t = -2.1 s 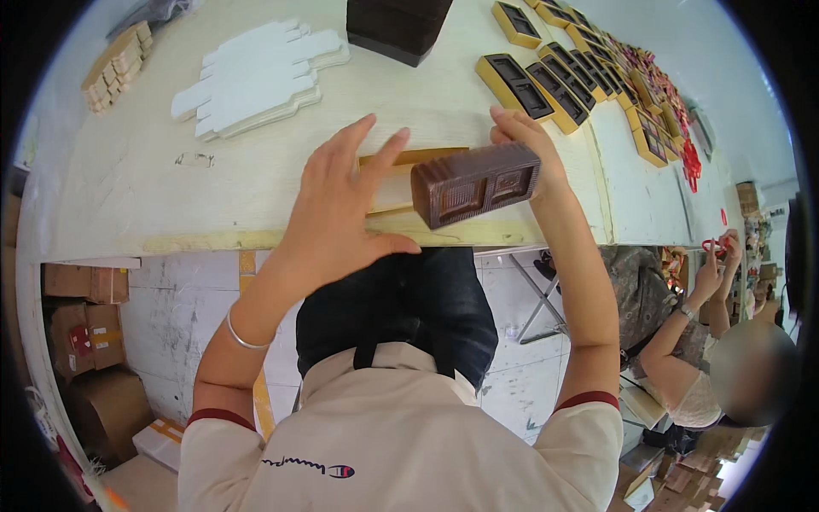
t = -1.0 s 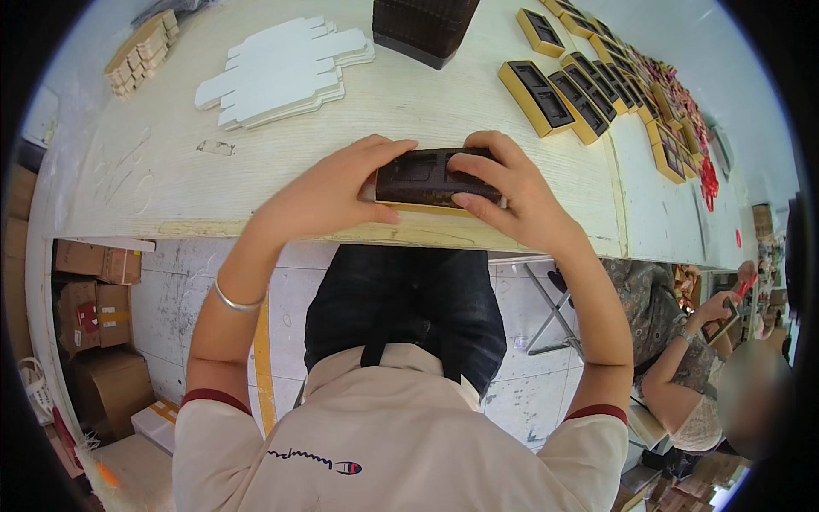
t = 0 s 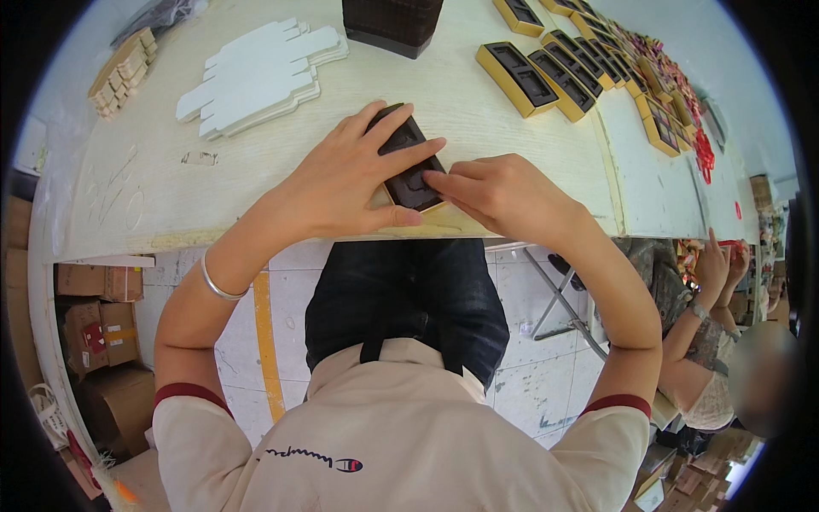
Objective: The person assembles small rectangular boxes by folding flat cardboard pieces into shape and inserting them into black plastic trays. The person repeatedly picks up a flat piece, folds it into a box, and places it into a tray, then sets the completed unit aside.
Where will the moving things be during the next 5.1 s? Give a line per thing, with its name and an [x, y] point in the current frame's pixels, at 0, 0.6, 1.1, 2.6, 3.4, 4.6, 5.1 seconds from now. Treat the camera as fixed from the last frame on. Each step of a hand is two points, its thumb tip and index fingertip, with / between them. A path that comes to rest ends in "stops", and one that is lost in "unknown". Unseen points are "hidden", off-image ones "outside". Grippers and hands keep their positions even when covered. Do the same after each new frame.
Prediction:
gold cardboard box: [407, 161] [420, 163] [488, 93] stops
dark plastic tray: [408, 157] [420, 156] [493, 86] stops
gold and white folding cardboard box: hidden hidden [253, 72] [396, 180] [401, 188] [413, 192] [400, 207]
left hand: [413, 214]/[435, 142] [398, 215]/[401, 133] [272, 121]/[254, 96] [388, 255]/[380, 238] [346, 198]/[376, 154] [390, 231]/[386, 197] [384, 274]/[393, 200]
right hand: [457, 208]/[433, 178] [443, 215]/[443, 174] [511, 127]/[521, 100] [438, 261]/[429, 238] [405, 272]/[398, 200] [419, 211]/[430, 203] [413, 273]/[406, 228]

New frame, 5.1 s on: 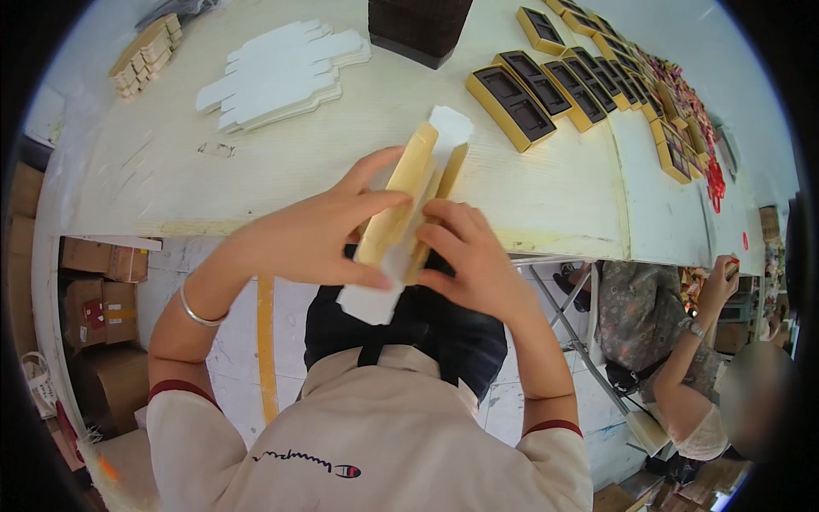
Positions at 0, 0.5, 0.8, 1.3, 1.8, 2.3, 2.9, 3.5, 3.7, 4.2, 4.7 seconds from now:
gold and white folding cardboard box: [409, 214] [412, 203] [409, 195] [415, 187] [409, 181] [407, 186] [391, 191] [387, 179] [390, 176] [384, 172] [394, 164]
left hand: [388, 279]/[403, 206] [398, 269]/[400, 238] [413, 259]/[399, 239] [406, 228]/[415, 224] [409, 245]/[406, 238] [389, 215]/[391, 202] [353, 250]/[365, 235] [388, 242]/[385, 234] [385, 231]/[390, 203] [392, 231]/[386, 226] [402, 245]/[387, 212]
right hand: [417, 281]/[413, 235] [408, 272]/[420, 258] [426, 259]/[412, 234] [427, 245]/[431, 235] [418, 246]/[418, 226] [412, 230]/[412, 221] [430, 249]/[425, 226] [428, 264]/[399, 236] [410, 227]/[408, 210] [404, 229]/[402, 216] [401, 237]/[377, 183]

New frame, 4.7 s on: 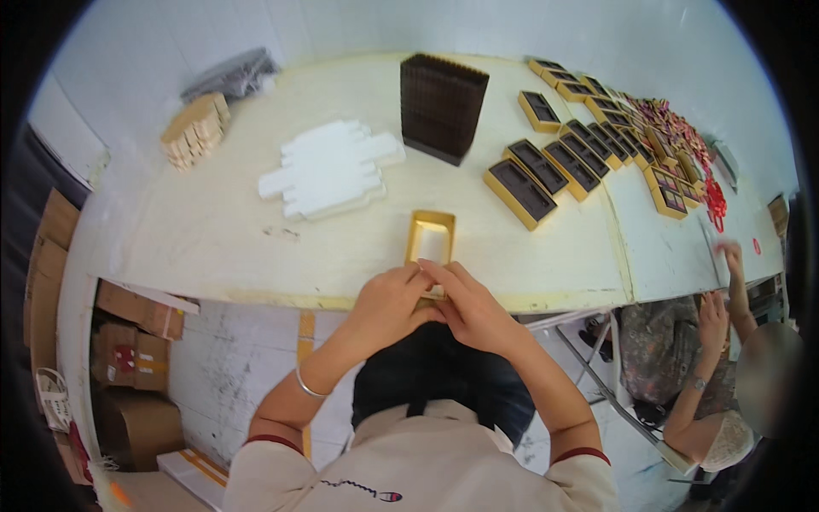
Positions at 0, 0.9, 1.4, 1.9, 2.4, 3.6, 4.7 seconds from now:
gold and white folding cardboard box: [430, 248] [426, 252] [421, 248] [438, 267] [453, 271] [433, 266] [638, 194]
dark plastic tray: hidden [435, 69] [491, 177] [500, 262] [472, 273] [439, 257] [643, 190]
left hand: [439, 313]/[426, 288] [411, 295]/[411, 255] [400, 293]/[394, 242] [412, 298]/[431, 230] [420, 293]/[437, 240] [431, 302]/[444, 250] [325, 209]/[326, 193]
right hand: [439, 307]/[419, 265] [446, 92]/[460, 90] [535, 144]/[520, 159] [499, 223]/[506, 217] [474, 255]/[488, 260] [446, 304]/[437, 271] [535, 218]/[533, 183]

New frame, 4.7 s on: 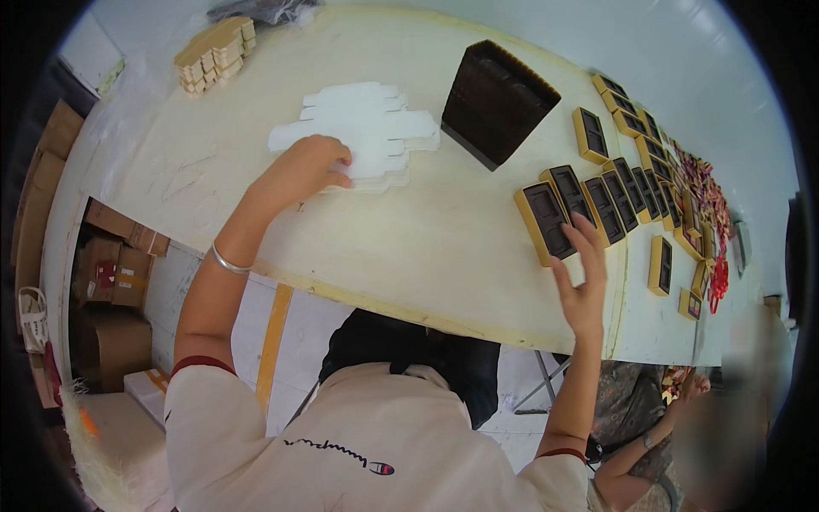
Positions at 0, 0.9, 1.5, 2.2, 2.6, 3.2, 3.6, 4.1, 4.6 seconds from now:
gold and white folding cardboard box: [354, 131] [448, 263] [447, 269] [445, 289] [440, 286] [441, 306] [440, 282] [439, 288] [441, 275]
left hand: [341, 180]/[345, 162] [431, 312]/[440, 296] [427, 292]/[431, 278] [429, 256]/[457, 239] [431, 258]/[450, 251] [417, 319]/[424, 307] [426, 307]/[418, 299] [386, 337]/[424, 303] [424, 322]/[431, 301]
right hand: [553, 260]/[565, 227] [447, 330]/[457, 306] [453, 306]/[459, 276] [459, 332]/[457, 320] [430, 330]/[433, 311] [432, 337]/[433, 332] [480, 320]/[480, 288] [441, 335]/[447, 324] [443, 332]/[439, 305]

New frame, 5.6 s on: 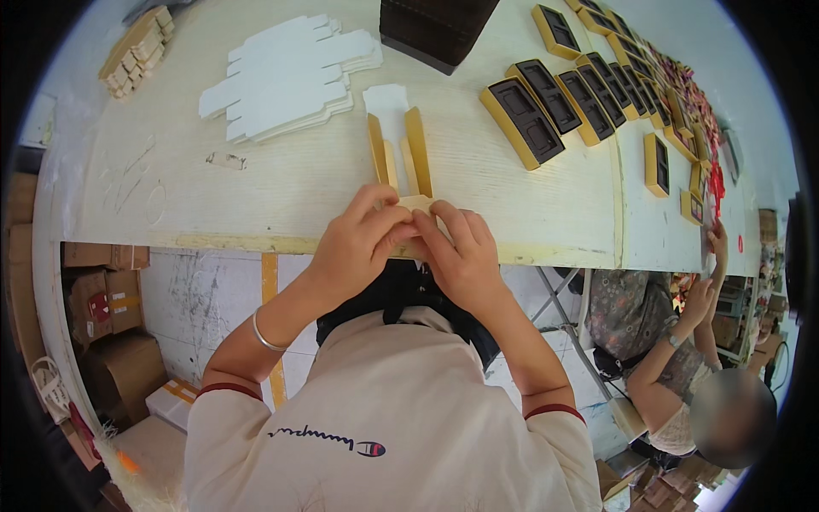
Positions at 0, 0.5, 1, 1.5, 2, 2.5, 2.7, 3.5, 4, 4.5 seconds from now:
gold and white folding cardboard box: [402, 177] [400, 191] [401, 186] [398, 176] [397, 182] [402, 175] [403, 174] [399, 179] [397, 181] [413, 206]
dark plastic tray: hidden hidden hidden hidden hidden hidden hidden outside outside [425, 189]
left hand: [406, 230]/[404, 215] [348, 225]/[363, 214] [379, 254]/[379, 231] [406, 239]/[403, 223] [401, 235]/[398, 224] [397, 229]/[393, 220] [389, 235]/[385, 224] [383, 208]/[366, 158] [384, 201]/[365, 148] [391, 215]/[392, 154]
right hand: [423, 234]/[421, 215] [450, 208]/[450, 189] [462, 228]/[436, 197] [420, 232]/[419, 216] [426, 247]/[416, 228] [413, 233]/[411, 220] [409, 236]/[404, 222] outside/[488, 0] outside [441, 162]/[461, 148]

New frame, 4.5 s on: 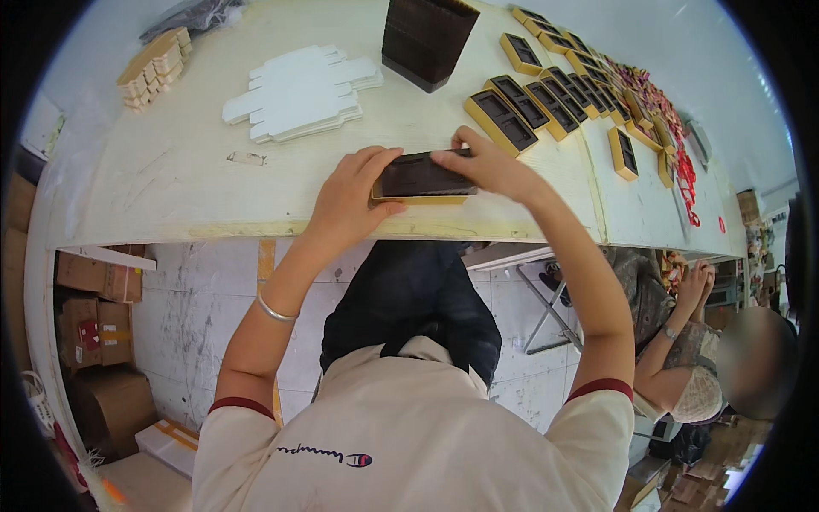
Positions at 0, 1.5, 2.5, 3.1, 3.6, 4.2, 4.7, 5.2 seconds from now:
gold and white folding cardboard box: [420, 188] [391, 184] [587, 195] [586, 168] stops
dark plastic tray: [429, 174] [392, 176] [595, 190] [592, 165] stops
gold and white folding cardboard box: hidden hidden [304, 90] [399, 174] [409, 194] [423, 196] [416, 212] [419, 203]
left hand: [397, 209]/[397, 152] [407, 222]/[413, 174] [302, 142]/[293, 122] [360, 206]/[356, 199] [401, 250]/[399, 236] [396, 211]/[385, 194] [389, 188]/[398, 177] [387, 201]/[389, 194]
right hand: [438, 157]/[452, 150] [392, 259]/[410, 195] [590, 227]/[597, 208] [472, 260]/[483, 232] [432, 255]/[432, 233] [410, 234]/[407, 196] [454, 236]/[456, 219] [423, 237]/[419, 226]

